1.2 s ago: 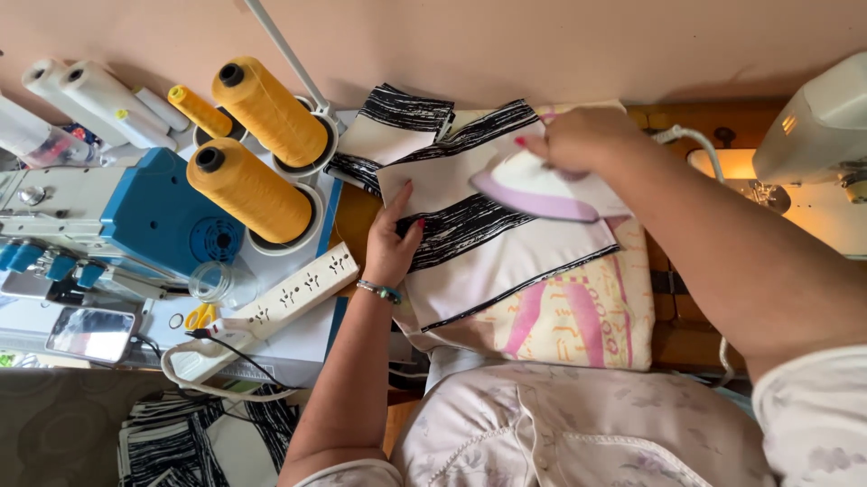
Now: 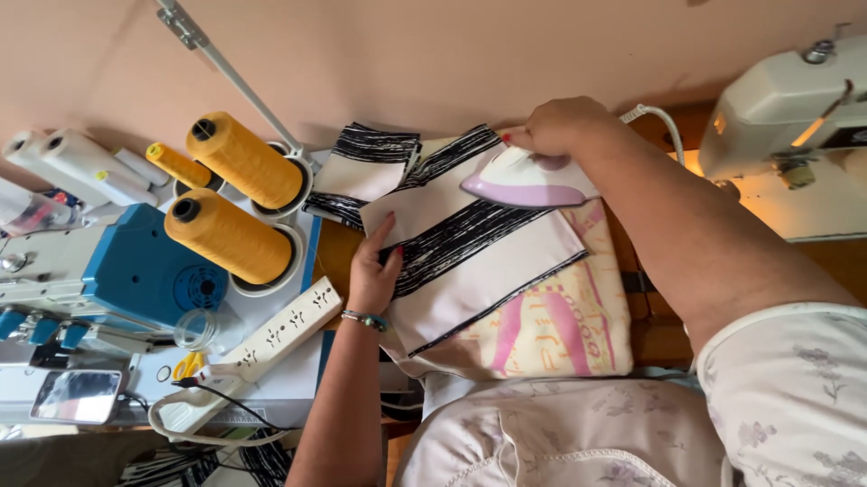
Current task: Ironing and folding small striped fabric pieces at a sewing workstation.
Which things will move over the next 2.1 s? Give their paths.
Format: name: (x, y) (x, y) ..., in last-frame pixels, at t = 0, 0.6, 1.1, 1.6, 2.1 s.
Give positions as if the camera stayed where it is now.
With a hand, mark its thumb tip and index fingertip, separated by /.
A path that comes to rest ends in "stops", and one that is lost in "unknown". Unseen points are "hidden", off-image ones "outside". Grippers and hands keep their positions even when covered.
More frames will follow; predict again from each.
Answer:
white and lilac clothes iron: (532, 177) (559, 251) (529, 191) (519, 160) (519, 159)
left hand: (400, 252)/(392, 216) (392, 249)/(391, 216) (399, 249)/(395, 219) (398, 250)/(392, 219) (521, 293)/(521, 271)
right hand: (508, 136)/(537, 141) (537, 219)/(567, 219) (506, 151)/(538, 154) (499, 111)/(528, 125) (494, 116)/(527, 125)

